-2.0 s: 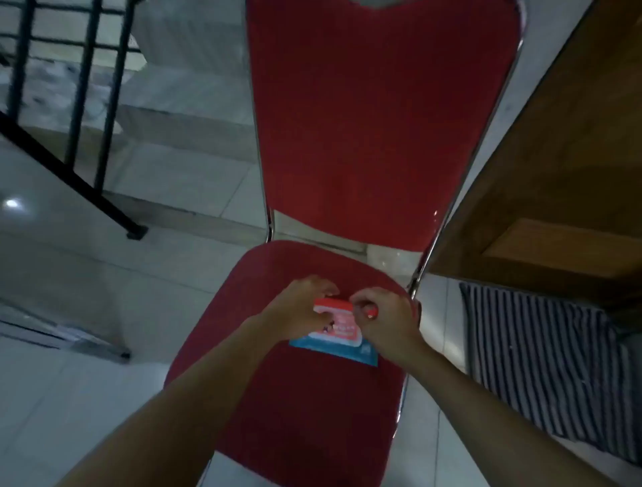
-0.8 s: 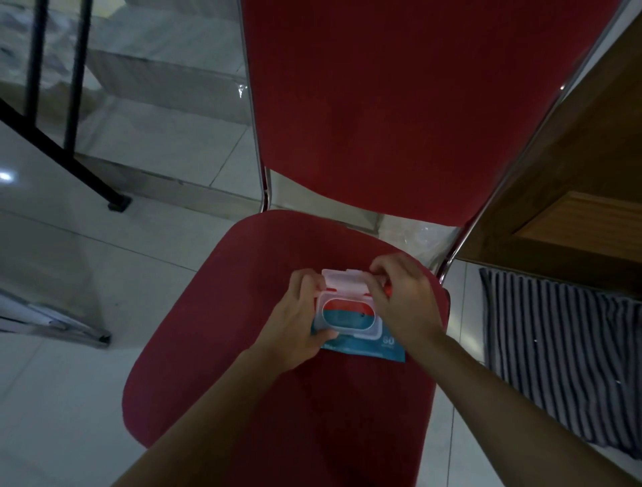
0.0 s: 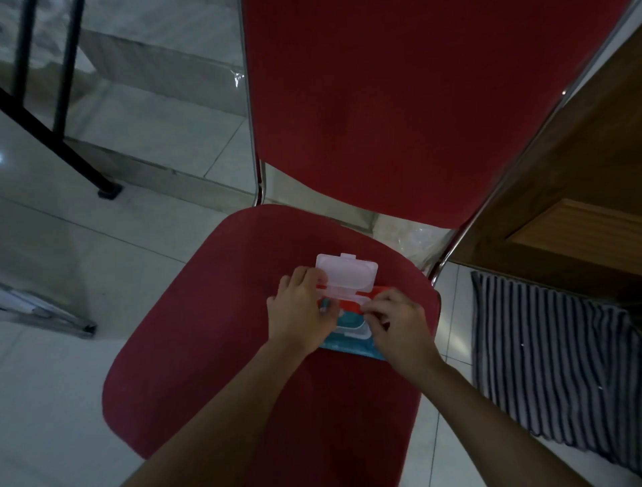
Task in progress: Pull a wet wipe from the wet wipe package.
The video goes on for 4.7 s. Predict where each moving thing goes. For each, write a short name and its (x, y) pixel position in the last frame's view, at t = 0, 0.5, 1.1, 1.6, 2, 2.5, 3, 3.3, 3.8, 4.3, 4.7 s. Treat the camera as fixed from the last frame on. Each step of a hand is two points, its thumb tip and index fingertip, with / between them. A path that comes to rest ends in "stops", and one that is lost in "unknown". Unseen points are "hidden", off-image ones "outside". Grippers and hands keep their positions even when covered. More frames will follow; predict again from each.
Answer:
red and blue wet wipe package: (349, 318) (335, 315) (336, 316) (338, 317) (343, 321) (342, 323) (344, 323) (344, 324) (352, 325) stops
white wet wipe: hidden hidden (335, 310) (337, 309) (336, 310) (338, 299) (366, 277) (388, 311) (394, 327) (400, 373) (397, 380)
left hand: (334, 297)/(326, 275) (301, 299)/(325, 278) (305, 302)/(325, 275) (306, 306)/(327, 278) (308, 306)/(328, 275) (307, 307)/(330, 276) (308, 309)/(331, 280) (306, 300)/(324, 272) (339, 305)/(314, 259) (338, 313)/(316, 267) (336, 314)/(321, 269)
right hand: (369, 315)/(359, 308) (331, 303)/(332, 304) (347, 296)/(348, 305) (336, 305)/(336, 301) (340, 302)/(336, 302) (346, 288)/(345, 285) (398, 252)/(391, 252) (381, 280)/(376, 283) (382, 301)/(369, 283) (380, 342)/(358, 315) (378, 348)/(358, 316)

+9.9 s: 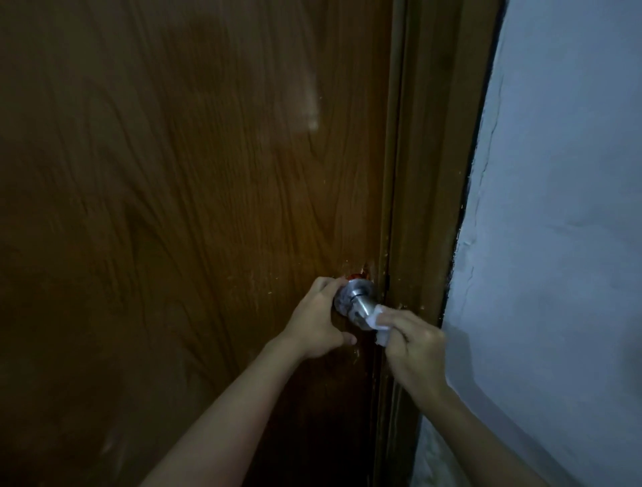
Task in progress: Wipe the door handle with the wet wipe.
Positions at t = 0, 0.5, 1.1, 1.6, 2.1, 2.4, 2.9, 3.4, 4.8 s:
white wet wipe: (379, 322) (390, 316) (373, 328) (369, 322) (371, 302) (376, 334) (350, 349) (377, 301) (367, 332)
left hand: (359, 338)/(345, 274) (358, 340)/(346, 275) (346, 343)/(344, 274) (343, 343)/(342, 273) (344, 345)/(342, 276) (331, 340)/(337, 299) (355, 346)/(352, 326) (377, 306)/(384, 296) (353, 333)/(344, 314)
right hand: (389, 322)/(372, 314) (399, 310)/(385, 300) (373, 341)/(363, 313) (369, 333)/(363, 315) (353, 344)/(345, 310) (352, 384)/(337, 349) (356, 335)/(346, 327) (377, 336)/(373, 296) (369, 323)/(375, 297)

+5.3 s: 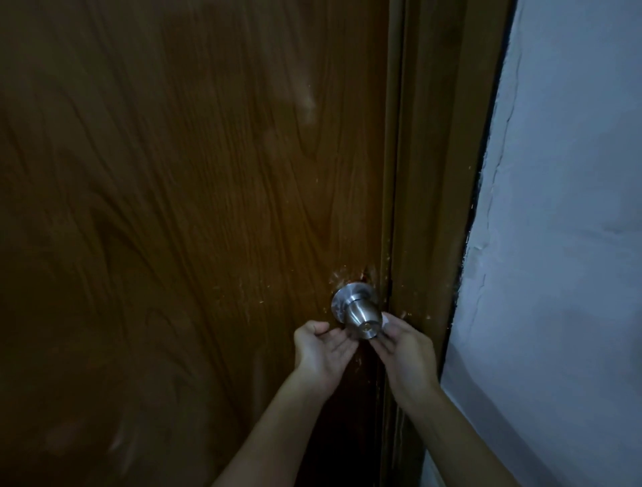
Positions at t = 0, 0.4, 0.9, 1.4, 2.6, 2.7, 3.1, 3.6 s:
white wet wipe: (370, 329) (372, 317) (374, 301) (366, 286) (340, 315) (337, 316) (333, 316) (344, 322)
left hand: (331, 325)/(341, 328) (318, 323)/(342, 330) (317, 311)/(342, 323) (316, 303)/(342, 320) (315, 317)/(338, 325) (314, 331)/(330, 328) (335, 415)/(348, 332) (341, 376)/(364, 329)

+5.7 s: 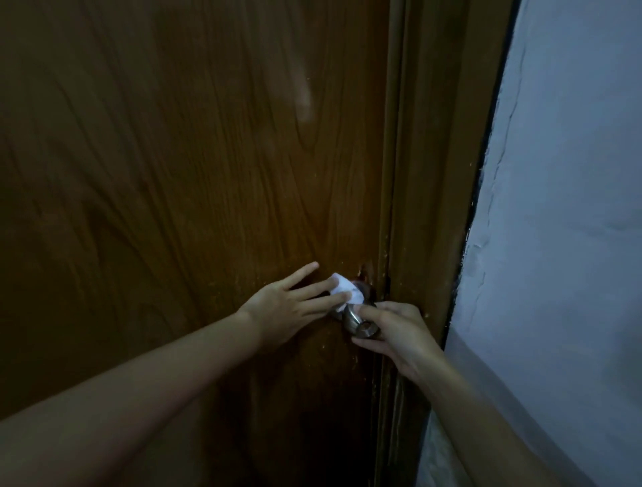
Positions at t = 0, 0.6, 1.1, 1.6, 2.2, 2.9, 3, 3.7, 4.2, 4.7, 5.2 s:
white wet wipe: hidden hidden (353, 289) (364, 292) (356, 297) (339, 305) (338, 310) (344, 326) (373, 278) (345, 350) (351, 342)
right hand: (354, 308)/(351, 309) (353, 309)/(352, 306) (351, 310)/(352, 309) (356, 318)/(356, 316) (355, 322)/(357, 320) (351, 331)/(357, 328) (350, 331)/(356, 328) (349, 315)/(350, 309) (348, 306)/(355, 269) (344, 351)/(339, 341) (376, 343)/(375, 331)

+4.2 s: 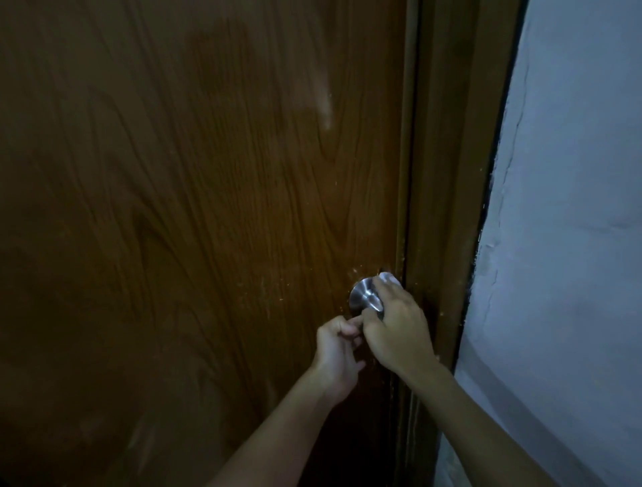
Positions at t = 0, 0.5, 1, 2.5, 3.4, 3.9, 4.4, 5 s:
white wet wipe: (389, 279) (364, 346) (369, 339) (365, 318) (370, 326) (362, 337) (370, 357) (367, 359)
left hand: (357, 326)/(378, 317) (358, 361)/(359, 334) (347, 330)/(368, 343) (352, 307)/(338, 298) (342, 305)/(345, 323) (348, 314)/(355, 332) (351, 340)/(360, 362) (349, 343)/(360, 363)
right hand: (366, 305)/(372, 271) (363, 347)/(357, 338) (394, 340)/(392, 329) (396, 326)/(393, 296) (411, 292)/(402, 293) (392, 303)/(382, 296) (394, 337)/(379, 331) (390, 358)/(402, 312)

